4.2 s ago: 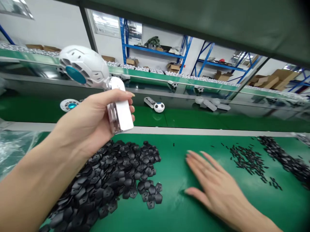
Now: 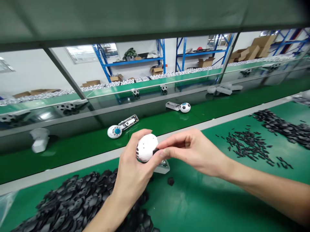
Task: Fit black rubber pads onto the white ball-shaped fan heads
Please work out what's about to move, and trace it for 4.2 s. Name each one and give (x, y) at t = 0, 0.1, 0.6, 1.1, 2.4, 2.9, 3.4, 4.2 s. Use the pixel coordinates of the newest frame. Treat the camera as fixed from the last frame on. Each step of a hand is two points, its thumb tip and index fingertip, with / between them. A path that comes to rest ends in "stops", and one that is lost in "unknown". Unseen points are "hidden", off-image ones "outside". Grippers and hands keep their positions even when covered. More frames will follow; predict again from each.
white ball-shaped folding fan: (149, 151) (148, 151) (145, 149) (143, 146) (158, 169) (159, 169) (157, 173) (142, 145)
black pentagonal rubber pad: (170, 181) (170, 181) (171, 181) (170, 182) (159, 162) (160, 164) (158, 154) hidden
left hand: (165, 147)/(150, 136) (163, 147)/(150, 137) (154, 142)/(145, 135) (154, 140)/(144, 132) (161, 139)/(159, 147) (164, 143)/(159, 148) (168, 146)/(158, 150) (150, 144)/(146, 135)
right hand: (158, 154)/(154, 152) (160, 156)/(152, 154) (176, 180)/(177, 181) (173, 181)/(170, 182) (157, 164)/(163, 166) (157, 167)/(165, 168) (152, 182)/(165, 159) (159, 170)/(158, 173)

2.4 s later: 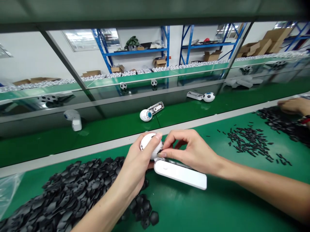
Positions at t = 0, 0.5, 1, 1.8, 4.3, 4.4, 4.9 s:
white ball-shaped folding fan: (159, 159) (159, 159) (158, 162) (144, 135) hidden (147, 132) (137, 132)
black pentagonal rubber pad: (160, 152) (161, 154) (159, 144) hidden hidden hidden hidden
left hand: (163, 129)/(160, 138) (165, 133)/(160, 139) (171, 136)/(160, 141) (152, 135)/(148, 125) unknown
right hand: (158, 153)/(163, 155) (157, 156)/(166, 158) (153, 169)/(166, 149) (159, 160)/(157, 163) (166, 150)/(168, 151) (169, 149)/(170, 151) (163, 154)/(166, 157)

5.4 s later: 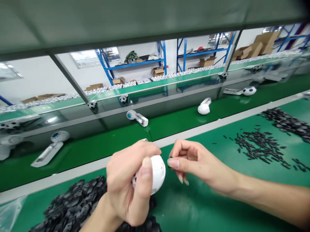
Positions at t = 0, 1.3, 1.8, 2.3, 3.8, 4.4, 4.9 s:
white ball-shaped folding fan: (154, 174) hidden hidden (161, 187) (137, 143) (136, 142) (129, 142)
black pentagonal rubber pad: (170, 161) hidden hidden (178, 189) hidden hidden (132, 131)

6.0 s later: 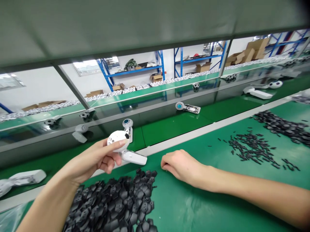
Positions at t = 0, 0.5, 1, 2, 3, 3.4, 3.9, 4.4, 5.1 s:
white ball-shaped folding fan: (122, 146) (128, 148) (132, 131) (144, 134) (140, 141) (151, 147) (151, 145) (131, 136) (135, 136)
black pentagonal rubber pad: (127, 136) (136, 145) (129, 130) hidden hidden hidden hidden hidden hidden
black pentagonal rubber pad: hidden (161, 174) (165, 180) (158, 154) (153, 162) (147, 158) (140, 154) (134, 151) (131, 150)
left hand: (130, 142)/(118, 153) (135, 151)/(128, 153) (136, 143)/(133, 126) (144, 148)/(156, 145) (159, 157)/(153, 152) (166, 159)/(163, 157) (167, 157)/(163, 154) (134, 132)/(132, 130) (124, 130)/(138, 127)

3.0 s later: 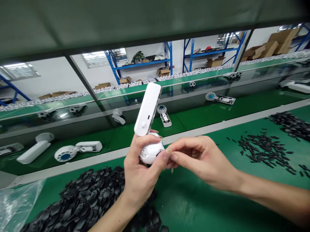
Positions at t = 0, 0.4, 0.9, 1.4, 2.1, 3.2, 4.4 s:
white ball-shaped folding fan: (148, 132) (159, 138) (158, 136) (139, 126) (143, 126) (164, 138) (163, 141)
black pentagonal rubber pad: (160, 153) (154, 149) (147, 145) (142, 141) (138, 140) hidden hidden
black pentagonal rubber pad: hidden hidden hidden hidden (162, 150) (169, 150) hidden
left hand: (167, 149)/(160, 144) (174, 152)/(170, 149) (175, 150)/(171, 146) (142, 122)/(140, 121) (133, 120)/(146, 118) (173, 155)/(169, 138) (179, 150)/(168, 138)
right hand: (166, 156)/(163, 162) (167, 178)/(152, 136) (165, 170)/(153, 137) (161, 169)/(157, 161) (161, 146)/(161, 151) (168, 152)/(164, 141) (171, 156)/(165, 141)

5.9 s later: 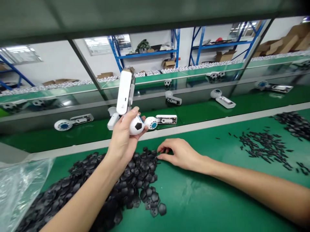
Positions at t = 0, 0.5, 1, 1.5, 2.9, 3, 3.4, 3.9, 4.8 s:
white ball-shaped folding fan: (128, 110) (144, 114) (158, 140) (163, 139) (172, 141) (173, 142) (172, 143) (167, 139) (155, 130)
black pentagonal rubber pad: (158, 155) (160, 157) (169, 148) (174, 127) (180, 140) (182, 144) (178, 144) (162, 134) (149, 134)
left hand: (143, 108)/(137, 111) (155, 119)/(145, 113) (165, 123)/(159, 127) (164, 116)/(160, 127) (177, 134)/(174, 128) (179, 138)/(176, 130) (175, 136)/(174, 128) (166, 126)/(164, 123) (157, 119)/(147, 116)
right hand: (159, 157)/(159, 155) (158, 161)/(160, 159) (162, 163)/(163, 153) (170, 135)/(170, 132) (173, 148)/(183, 139) (176, 154)/(184, 139) (173, 151)/(166, 118) (169, 145)/(160, 118) (168, 131)/(163, 142)

